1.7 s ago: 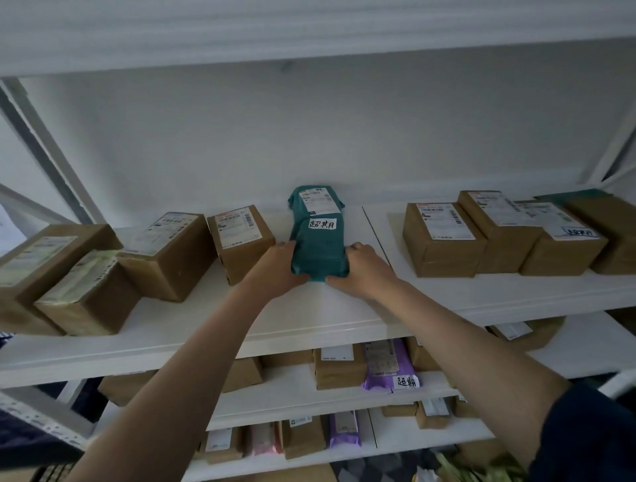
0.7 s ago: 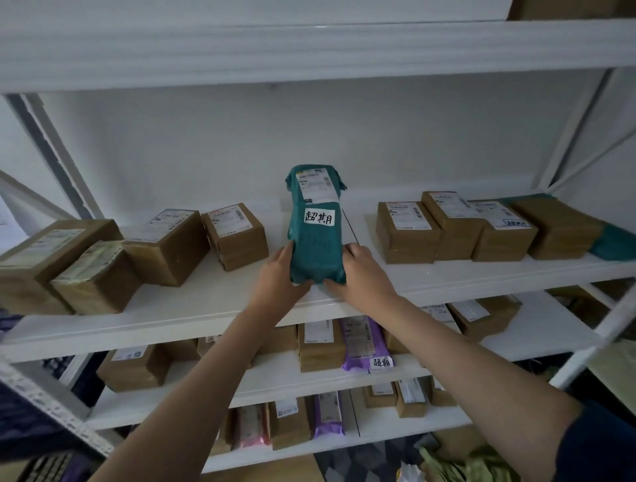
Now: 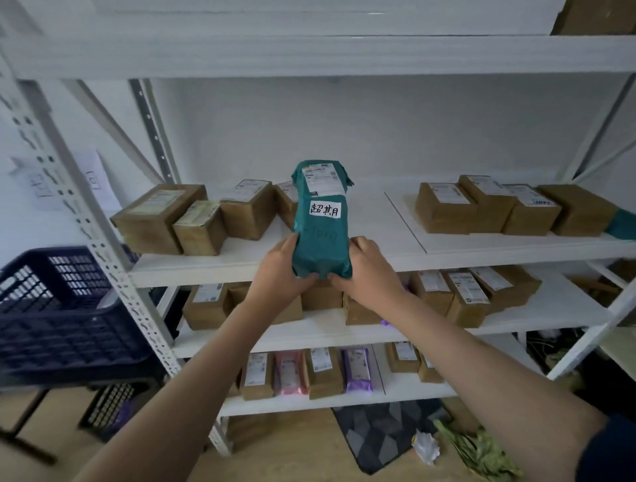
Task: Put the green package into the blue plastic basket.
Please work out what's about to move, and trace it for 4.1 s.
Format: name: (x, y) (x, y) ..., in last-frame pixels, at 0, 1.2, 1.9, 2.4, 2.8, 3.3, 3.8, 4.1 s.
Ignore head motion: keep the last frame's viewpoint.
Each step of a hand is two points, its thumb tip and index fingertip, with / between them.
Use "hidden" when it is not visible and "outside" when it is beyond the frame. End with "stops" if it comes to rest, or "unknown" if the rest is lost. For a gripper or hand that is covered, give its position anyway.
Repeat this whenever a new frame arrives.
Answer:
green plastic-wrapped package: (322, 220) (35, 347) (11, 272) (37, 270) (49, 275) (49, 279) (61, 294) (68, 303)
left hand: (323, 271)/(307, 234) (50, 431)/outside outside (11, 296)/(7, 275) (7, 301)/(12, 278) (9, 296)/(28, 285) (26, 308)/(39, 300) (28, 324)/(49, 313)
right hand: (330, 273)/(338, 243) (60, 422)/(73, 362) outside/(22, 288) (20, 297)/(40, 278) (18, 305)/(42, 289) (1, 308)/(39, 274) (29, 309)/(52, 292) (37, 318)/(59, 298)

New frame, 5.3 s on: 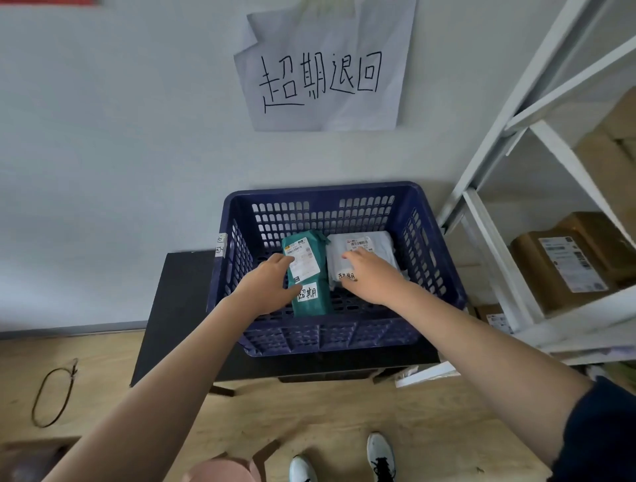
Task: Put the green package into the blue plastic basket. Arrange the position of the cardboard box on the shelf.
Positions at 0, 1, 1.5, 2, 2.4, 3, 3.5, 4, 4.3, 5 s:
left hand: (302, 284)/(292, 255) (456, 269)/(429, 219) (634, 344)/(575, 288) outside outside outside outside outside outside outside
right hand: (341, 277)/(343, 254) (514, 256)/(502, 214) outside outside outside outside outside outside outside outside

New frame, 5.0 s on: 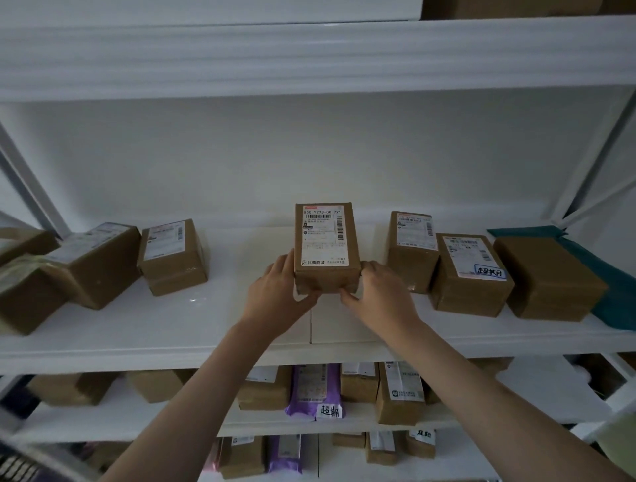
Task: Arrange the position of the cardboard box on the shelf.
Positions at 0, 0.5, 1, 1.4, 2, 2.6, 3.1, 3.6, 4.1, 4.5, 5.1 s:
cardboard box with white label: (326, 247) (284, 265) (250, 258) stops
narrow cardboard box with white label: (411, 249) (411, 249) (411, 249) (411, 249) (412, 249) (386, 242) (341, 239) (332, 255) (298, 260) (306, 256) (306, 256)
left hand: (320, 289)/(301, 247) (278, 303)/(265, 269) (235, 296)/(226, 298) (288, 311)/(282, 325) (407, 288)/(385, 255) (381, 283)/(366, 253) (336, 286)/(324, 249) (328, 298)/(318, 265) (295, 298)/(283, 266) (270, 306)/(269, 302) (376, 307)/(366, 298)
right hand: (340, 287)/(354, 276) (294, 298)/(309, 290) (288, 288)/(301, 275) (398, 290)/(407, 292) (419, 282)/(427, 274) (386, 280)/(400, 261) (350, 285)/(359, 253) (337, 296)/(344, 272) (306, 294)/(314, 276) (336, 296)/(346, 277) (484, 311)/(489, 309)

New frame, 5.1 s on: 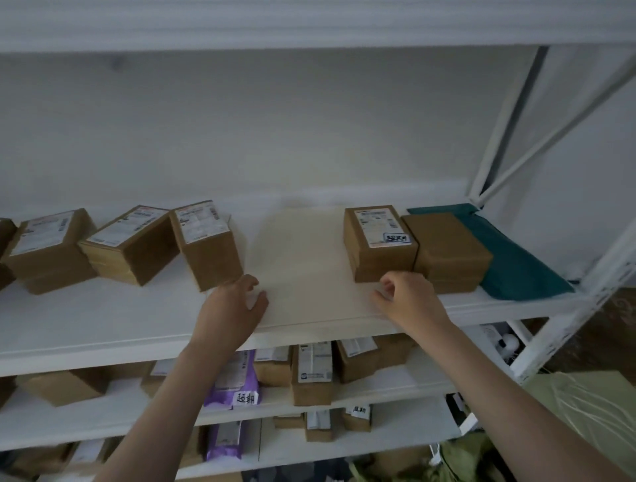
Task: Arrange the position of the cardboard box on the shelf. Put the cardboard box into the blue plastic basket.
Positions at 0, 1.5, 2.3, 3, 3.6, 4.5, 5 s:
cardboard box with blue-edged handwritten sticker: (380, 242) (348, 218) (293, 212) outside outside outside outside
left hand: (264, 292)/(258, 283) (339, 257)/(327, 231) (287, 263)/(266, 224) outside outside outside outside
right hand: (372, 290)/(381, 288) (361, 252)/(368, 239) (316, 259)/(320, 237) outside outside outside outside

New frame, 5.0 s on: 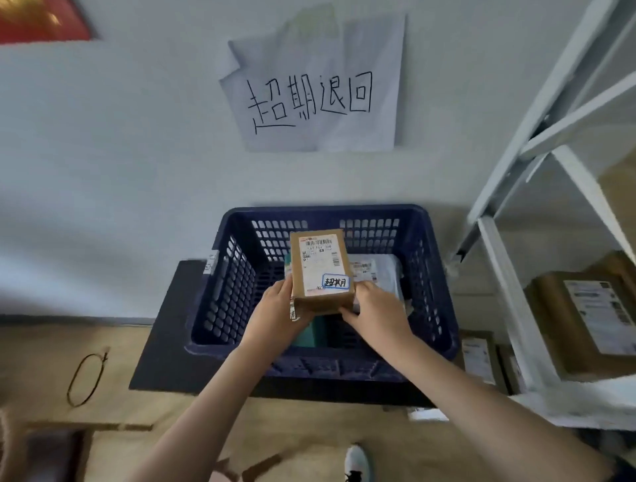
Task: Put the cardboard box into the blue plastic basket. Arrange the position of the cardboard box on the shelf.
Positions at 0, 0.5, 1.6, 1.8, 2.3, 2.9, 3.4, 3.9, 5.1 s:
cardboard box with blue-edged handwritten sticker: (321, 270) (270, 269) (265, 278) (265, 279) (257, 274) (257, 274) (257, 274) (257, 274) hidden
left hand: (314, 310)/(306, 274) (261, 291)/(264, 274) (249, 306)/(249, 284) (248, 314)/(245, 280) (251, 312)/(251, 291) (264, 274)/(265, 253) (325, 290)/(314, 254) (488, 447)/(459, 380) outside
right hand: (340, 308)/(350, 293) (280, 293)/(289, 288) (274, 304)/(287, 304) (277, 305)/(286, 305) (281, 302)/(288, 293) (327, 268)/(336, 258) (405, 288)/(413, 269) (598, 450)/(585, 402) unknown

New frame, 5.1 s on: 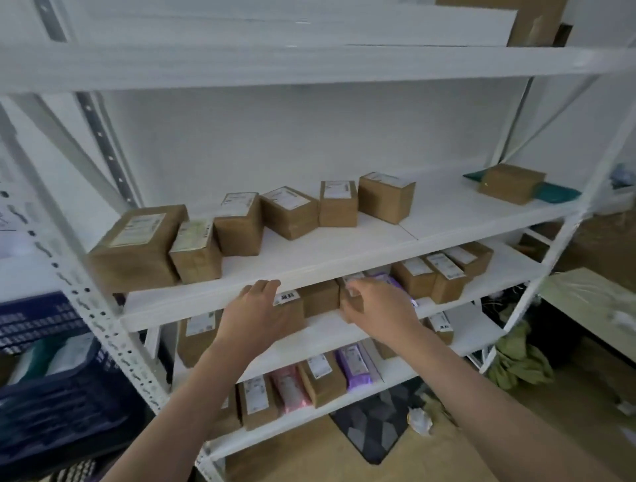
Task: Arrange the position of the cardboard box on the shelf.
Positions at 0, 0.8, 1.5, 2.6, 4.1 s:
taped brown cardboard box: (511, 183) (511, 183) (511, 183) (470, 186) (478, 162)
left hand: (287, 301)/(279, 281) (469, 221)/(459, 210) (517, 185)/(501, 175) (479, 195)/(469, 185) (478, 187)/(471, 165)
right hand: (342, 297)/(347, 286) (517, 218)/(515, 214) (553, 185)/(551, 177) (497, 192)/(492, 181) (487, 188)/(485, 164)

